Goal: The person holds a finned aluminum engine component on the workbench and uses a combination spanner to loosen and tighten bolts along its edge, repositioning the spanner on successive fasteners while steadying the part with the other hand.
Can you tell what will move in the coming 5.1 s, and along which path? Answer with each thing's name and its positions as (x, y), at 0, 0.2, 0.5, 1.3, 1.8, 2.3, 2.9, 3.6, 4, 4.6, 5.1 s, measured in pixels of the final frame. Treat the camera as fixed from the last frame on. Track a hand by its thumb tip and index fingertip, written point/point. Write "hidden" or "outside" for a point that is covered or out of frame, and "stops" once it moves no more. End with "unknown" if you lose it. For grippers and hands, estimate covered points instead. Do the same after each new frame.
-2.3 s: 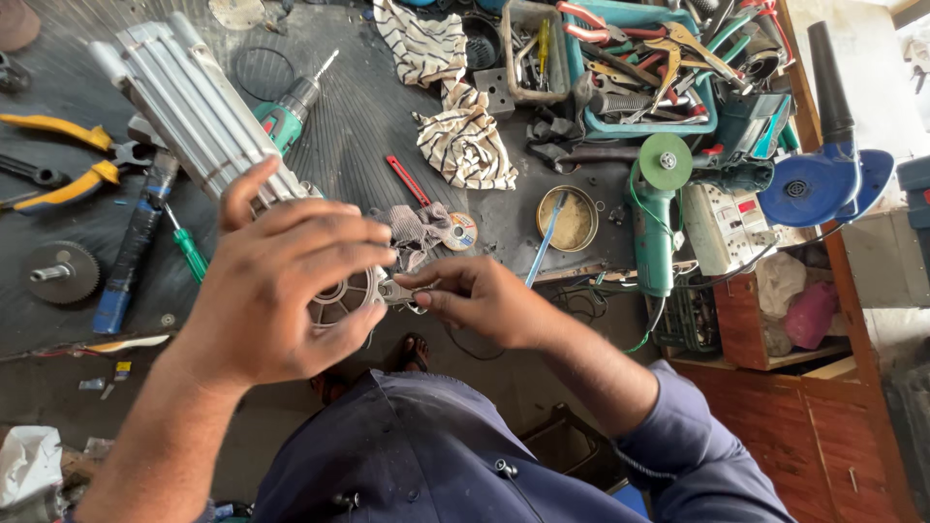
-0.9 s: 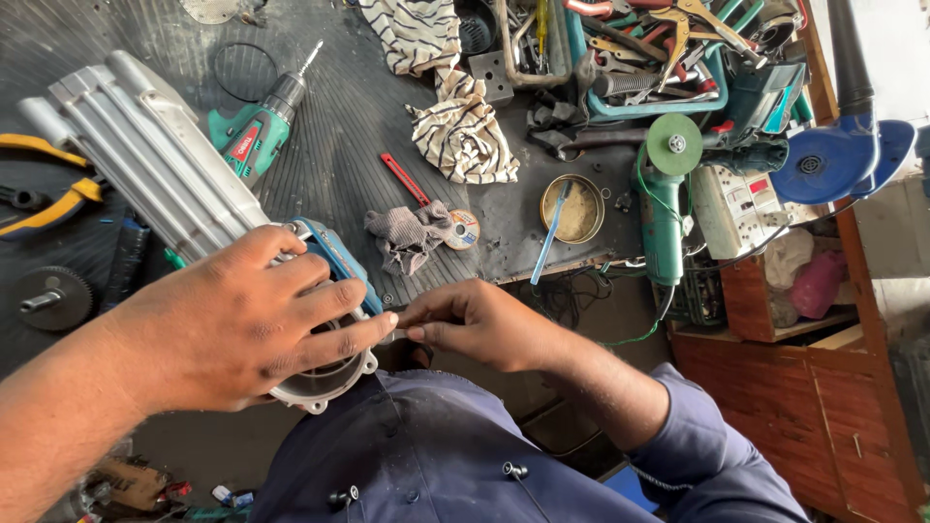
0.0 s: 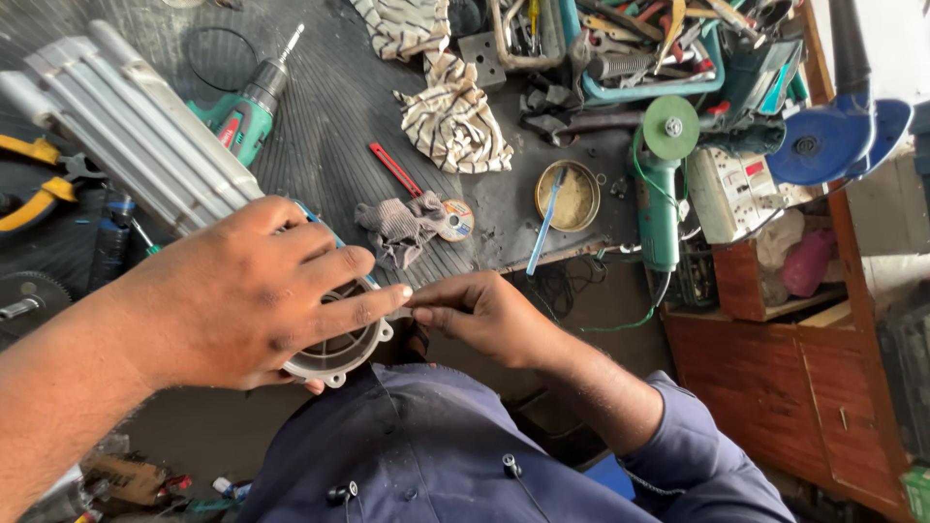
finned aluminum engine housing: (192, 192) (185, 194) (186, 195) (231, 220) (231, 220) (204, 203) (204, 183) (151, 204) (160, 194) (153, 195) (159, 202)
silver combination spanner: (403, 312) (396, 314) (395, 314) (443, 363) (377, 465) (249, 347) (283, 334) (231, 286) (210, 301) (208, 304) (228, 287)
left hand: (314, 339)/(408, 288) (319, 373)/(404, 289) (315, 360)/(394, 283) (345, 410)/(302, 388) (404, 466)/(403, 446) (232, 320)/(261, 311) (272, 293)/(297, 300) (238, 297)/(226, 323) (203, 311)/(226, 306) (208, 322)/(203, 294) (214, 298)/(217, 274)
right hand: (421, 317)/(399, 308) (418, 324)/(396, 311) (407, 326)/(392, 303) (470, 375)/(467, 359) (415, 445)/(418, 421) (283, 350)/(324, 211) (305, 316)/(286, 181) (297, 332)/(247, 198) (294, 328)/(254, 189) (286, 328)/(249, 189) (291, 338)/(257, 200)

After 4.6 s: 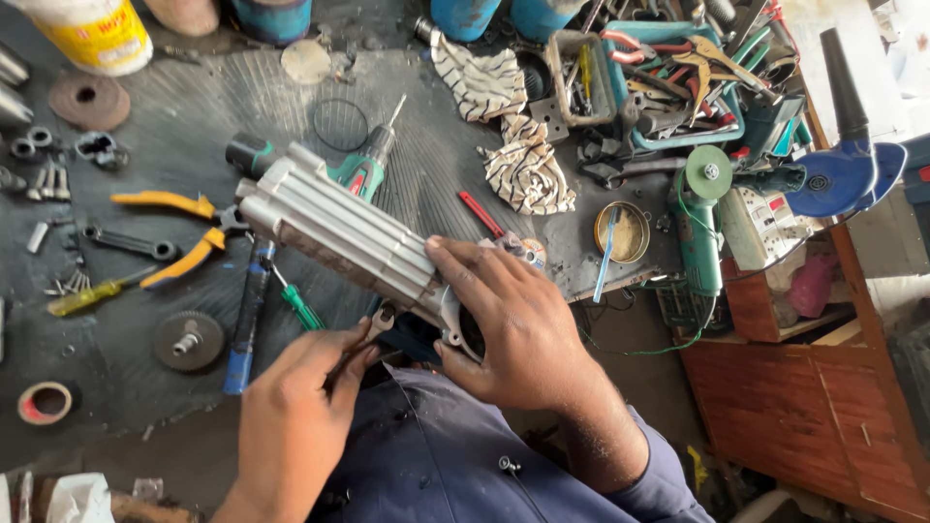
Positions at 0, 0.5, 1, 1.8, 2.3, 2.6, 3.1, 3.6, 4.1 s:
silver combination spanner: (366, 334) (363, 320) (361, 336) (365, 334) (367, 333) (372, 323) (372, 324) (375, 351) (371, 352)
left hand: (367, 349)/(362, 325) (355, 330)/(351, 309) (345, 366)/(350, 337) (315, 333)/(344, 302) (348, 368)/(367, 319) (356, 363)/(368, 316) (364, 363)/(365, 326) (376, 367)/(371, 337) (378, 367)/(374, 341)
right hand: (445, 351)/(433, 238) (446, 360)/(432, 246) (450, 358)/(434, 241) (450, 356)/(435, 240) (449, 358)/(436, 241) (438, 364)/(405, 306) (412, 357)/(390, 314) (419, 361)/(389, 313) (424, 356)/(387, 313)

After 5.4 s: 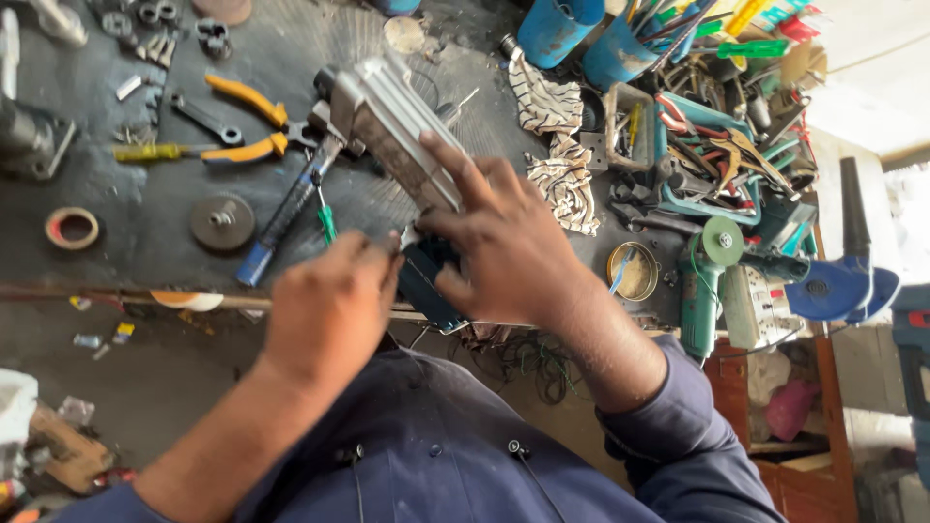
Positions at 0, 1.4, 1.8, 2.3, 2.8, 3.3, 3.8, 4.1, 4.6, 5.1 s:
silver combination spanner: (401, 243) (399, 238) (403, 241) (387, 243) (371, 244) (405, 245) (371, 212) (352, 193) (384, 314) (411, 313)
left hand: (397, 261)/(389, 251) (366, 267)/(394, 231) (388, 268)/(395, 246) (362, 209)/(377, 209) (374, 253)/(392, 238) (391, 278)/(408, 244) (364, 241)/(387, 232) (349, 197)/(344, 183) (396, 291)/(411, 295) (414, 277)/(428, 289)
right hand: (447, 276)/(426, 227) (446, 286)/(423, 236) (445, 287)/(422, 237) (443, 296)/(417, 244) (445, 287)/(421, 237) (445, 295)/(423, 239) (441, 298)/(410, 241) (448, 297)/(421, 243) (446, 287)/(424, 237) (434, 286)/(422, 240)

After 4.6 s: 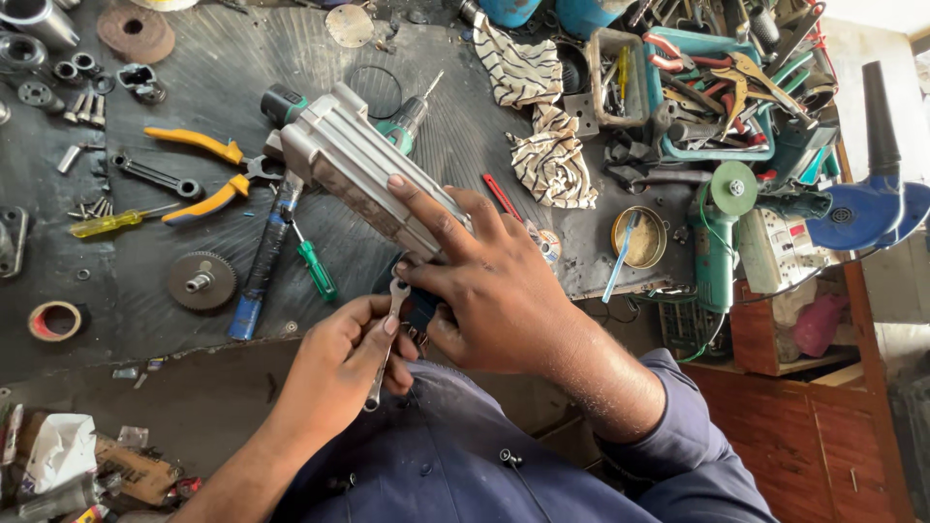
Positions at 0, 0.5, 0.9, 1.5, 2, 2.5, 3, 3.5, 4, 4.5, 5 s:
silver combination spanner: (385, 346) (412, 341) (406, 340) (398, 339) (431, 352) (380, 272) (336, 272) (402, 338) (371, 337) (337, 253) (387, 343)
left hand: (392, 321)/(409, 319) (407, 304)/(425, 311) (342, 241)/(334, 251) (398, 299)/(408, 308) (404, 289)/(416, 305) (382, 276)/(374, 289) (329, 280)/(347, 284) (406, 306)/(415, 305) (391, 284)/(389, 293) (331, 262)/(336, 250) (391, 315)/(397, 311)

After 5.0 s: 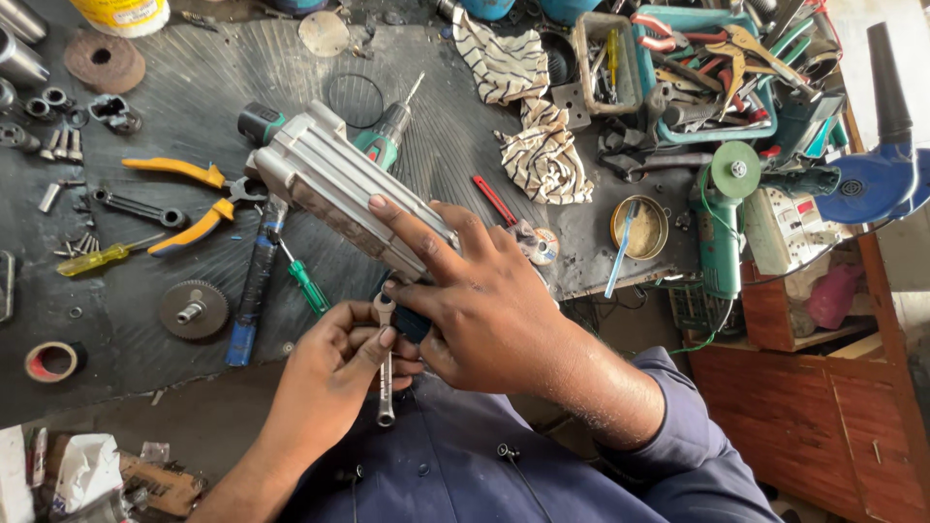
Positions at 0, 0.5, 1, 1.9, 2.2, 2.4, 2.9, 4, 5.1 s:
silver combination spanner: (385, 359) (421, 349) (375, 286) (384, 363) (413, 353) (417, 353) (370, 284) (412, 352) (376, 323)
left hand: (387, 330)/(393, 326) (407, 313)/(404, 321) (363, 297)/(361, 286) (387, 331)/(391, 322) (400, 320)/(398, 317) (399, 315)/(399, 321) (353, 297)/(357, 279) (393, 306)/(389, 315) (379, 329)/(379, 325)

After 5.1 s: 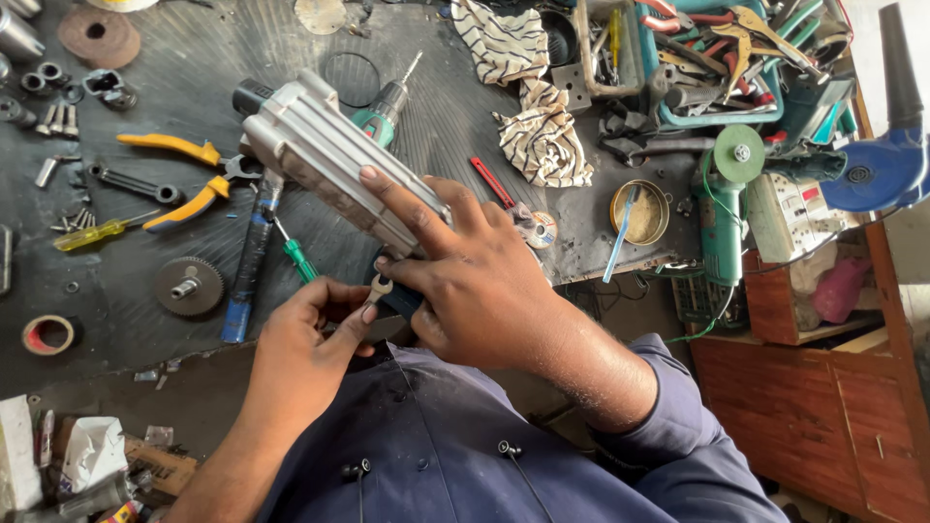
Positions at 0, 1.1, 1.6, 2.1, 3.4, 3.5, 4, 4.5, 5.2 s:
silver combination spanner: (371, 302) (384, 341) (359, 267) (362, 342) (351, 262) (357, 280) (371, 328) (359, 277) (374, 257)
left hand: (372, 308)/(374, 305) (381, 288)/(383, 296) (348, 275)/(340, 262) (372, 310)/(382, 312) (353, 267)/(345, 280) (360, 287)/(369, 294) (389, 276)/(391, 284) (360, 280)/(355, 295) (336, 269)/(347, 258)
right hand: (430, 314)/(389, 270) (409, 326)/(388, 272) (432, 318)/(381, 271) (439, 314)/(393, 271) (432, 311)/(386, 268) (434, 312)/(393, 271) (435, 317)/(392, 274) (435, 309)/(389, 269) (430, 310)/(378, 265)

